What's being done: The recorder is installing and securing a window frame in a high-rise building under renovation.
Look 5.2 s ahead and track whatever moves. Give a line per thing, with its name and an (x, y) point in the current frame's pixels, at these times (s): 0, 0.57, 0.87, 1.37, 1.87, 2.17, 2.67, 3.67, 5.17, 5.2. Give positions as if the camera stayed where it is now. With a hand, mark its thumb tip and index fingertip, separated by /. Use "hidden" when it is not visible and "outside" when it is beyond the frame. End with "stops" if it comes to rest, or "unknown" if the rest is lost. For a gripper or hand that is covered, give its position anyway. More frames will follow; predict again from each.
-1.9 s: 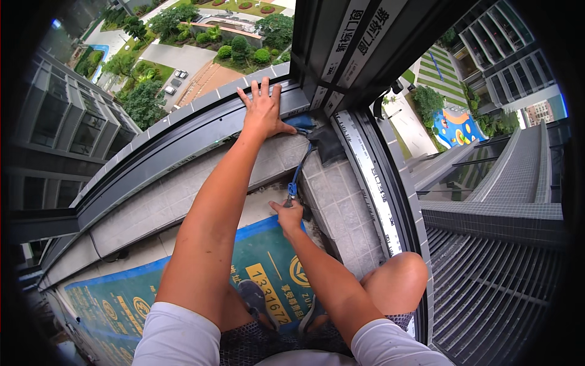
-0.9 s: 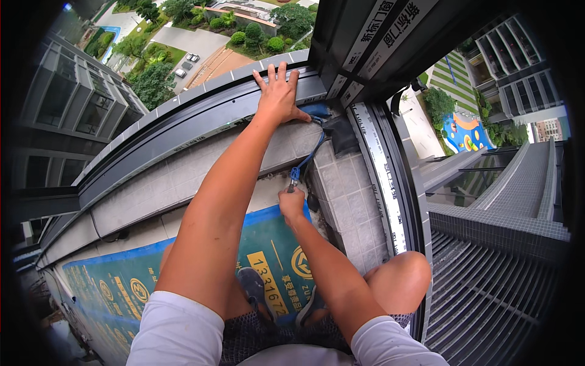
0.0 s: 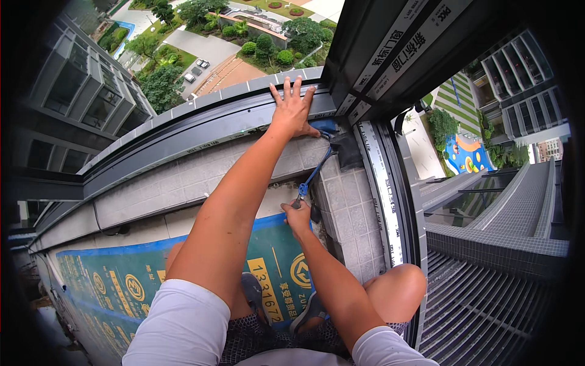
pump bulb with blue hose: (297, 204) (300, 199) (298, 208) (295, 211) (301, 205) (301, 203) (302, 199) hidden (297, 191) (297, 191)
black air wedge with pump bulb and black hose: (315, 213) (315, 213) (315, 213) (315, 213) (315, 213) hidden hidden (300, 192) (290, 226) (290, 226)
left hand: (316, 131)/(311, 87) (309, 182)/(305, 176) (306, 193)/(298, 195) (309, 196)/(300, 201) (308, 189)/(296, 196) (310, 192)/(295, 198) (310, 189)/(301, 192) (311, 183)/(303, 179) (296, 208)/(298, 217) (293, 207)/(296, 215)
right hand: (283, 204)/(290, 205) (284, 200)/(285, 200) (288, 202)/(284, 203) (279, 215)/(283, 210) (302, 203)/(301, 205) (305, 201)/(303, 203) (304, 201)/(306, 200) (338, 165)/(333, 168) (314, 178)/(309, 182) (313, 177)/(308, 182)

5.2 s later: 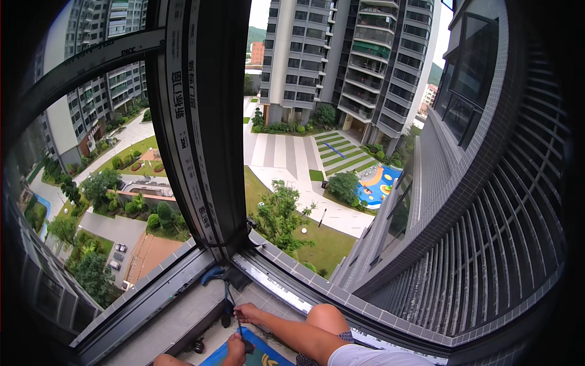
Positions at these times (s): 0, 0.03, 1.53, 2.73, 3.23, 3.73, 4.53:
black air wedge with pump bulb and black hose: (246, 345) (246, 345) (249, 343) (235, 340) (240, 339) (236, 342) (242, 334)
left hand: (238, 331)/(244, 335) (236, 331)/(242, 336) (238, 327)/(246, 333) (225, 320)/(232, 332) (232, 318)/(237, 330) (227, 322)/(232, 334) (234, 316)/(237, 328)
right hand: (234, 305)/(233, 310) (233, 305)/(232, 310) (243, 290)/(240, 295) (244, 277)/(242, 283) (238, 270)/(238, 275) (237, 284)/(237, 291) (239, 284)/(236, 271)

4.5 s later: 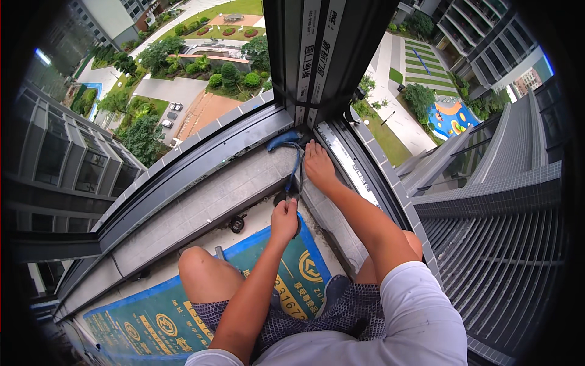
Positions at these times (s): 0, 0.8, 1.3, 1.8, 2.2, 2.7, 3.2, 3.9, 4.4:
black air wedge with pump bulb and black hose: (293, 223) (292, 214) (293, 220) (294, 226) (298, 226) (304, 222) (305, 224) stops
left hand: (293, 199)/(291, 214) (298, 195)/(292, 208) (294, 195)/(290, 205) (291, 199)/(296, 210) (290, 204)/(297, 212) (296, 205)/(300, 210) (300, 207)/(303, 209) (296, 208)/(301, 211) (300, 210)/(305, 214)
right hand: (309, 159)/(310, 143) (316, 152)/(315, 143) (316, 172)/(318, 155) (314, 167)/(317, 150) (314, 166)/(318, 155) (318, 162)/(319, 152) (277, 135)/(274, 127) (274, 132)/(272, 133) (274, 137)/(272, 137)

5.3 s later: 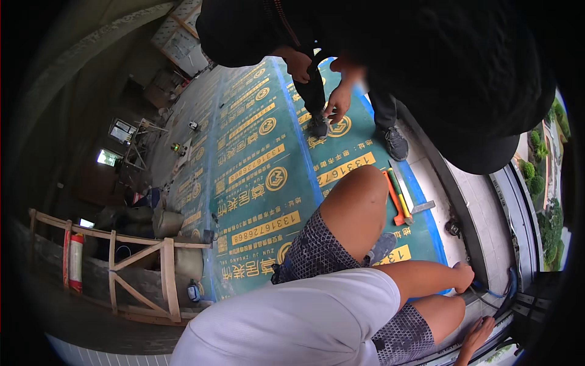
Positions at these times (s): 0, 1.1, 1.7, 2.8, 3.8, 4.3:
left hand: (456, 289)/(459, 284) (471, 280)/(475, 274) (469, 286)/(468, 285) (465, 286)/(465, 285) (468, 284)/(468, 280) (471, 284)/(471, 281)
right hand: (483, 319)/(486, 320) (478, 308)/(481, 309) (476, 319)/(478, 321) stops

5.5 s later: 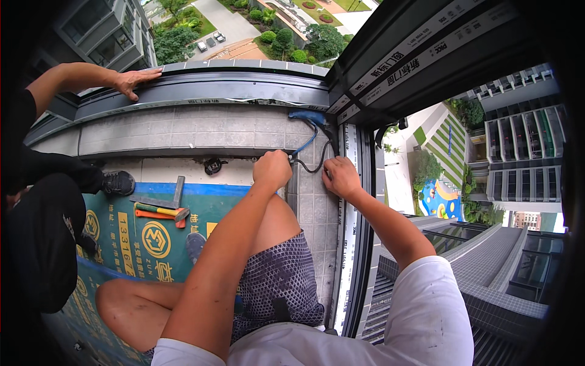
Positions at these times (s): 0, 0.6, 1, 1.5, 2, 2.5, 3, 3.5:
black air wedge with pump bulb and black hose: (279, 167) (278, 167) (278, 168) hidden hidden hidden (269, 179) (269, 179)
left hand: (282, 167)/(282, 166) (284, 167)/(281, 165) (287, 171)/(280, 167) (316, 157)/(314, 122) (299, 131)/(309, 101) (297, 167)/(300, 142) (235, 222)/(232, 202) (223, 238)/(218, 223)
right hand: (326, 172)/(329, 170) (326, 172)/(329, 170) (327, 173)/(330, 170) (330, 174)/(334, 172) (327, 172)/(328, 167) (322, 125)/(329, 100) (323, 127)/(323, 111) (330, 111)/(331, 106)

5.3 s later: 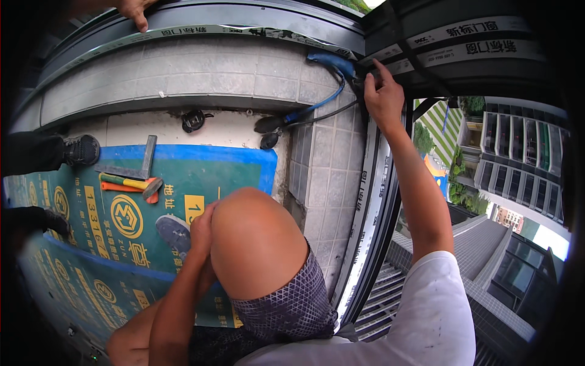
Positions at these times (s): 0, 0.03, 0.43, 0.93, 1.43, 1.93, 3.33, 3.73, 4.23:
left hand: (219, 217)/(218, 204) (219, 218)/(217, 204) (212, 222)/(208, 217) (173, 214)/(163, 194) (89, 233)/(83, 215) (114, 170)/(115, 149) outside (257, 5)/outside (247, 2)/outside
right hand: (372, 76)/(375, 62) (370, 77)/(375, 61) (359, 80)/(366, 48) (359, 82)/(364, 52) (358, 83)/(362, 52) (352, 80)/(355, 53) (275, 352)/(276, 350) (261, 341)/(258, 339) (246, 339)/(246, 339)

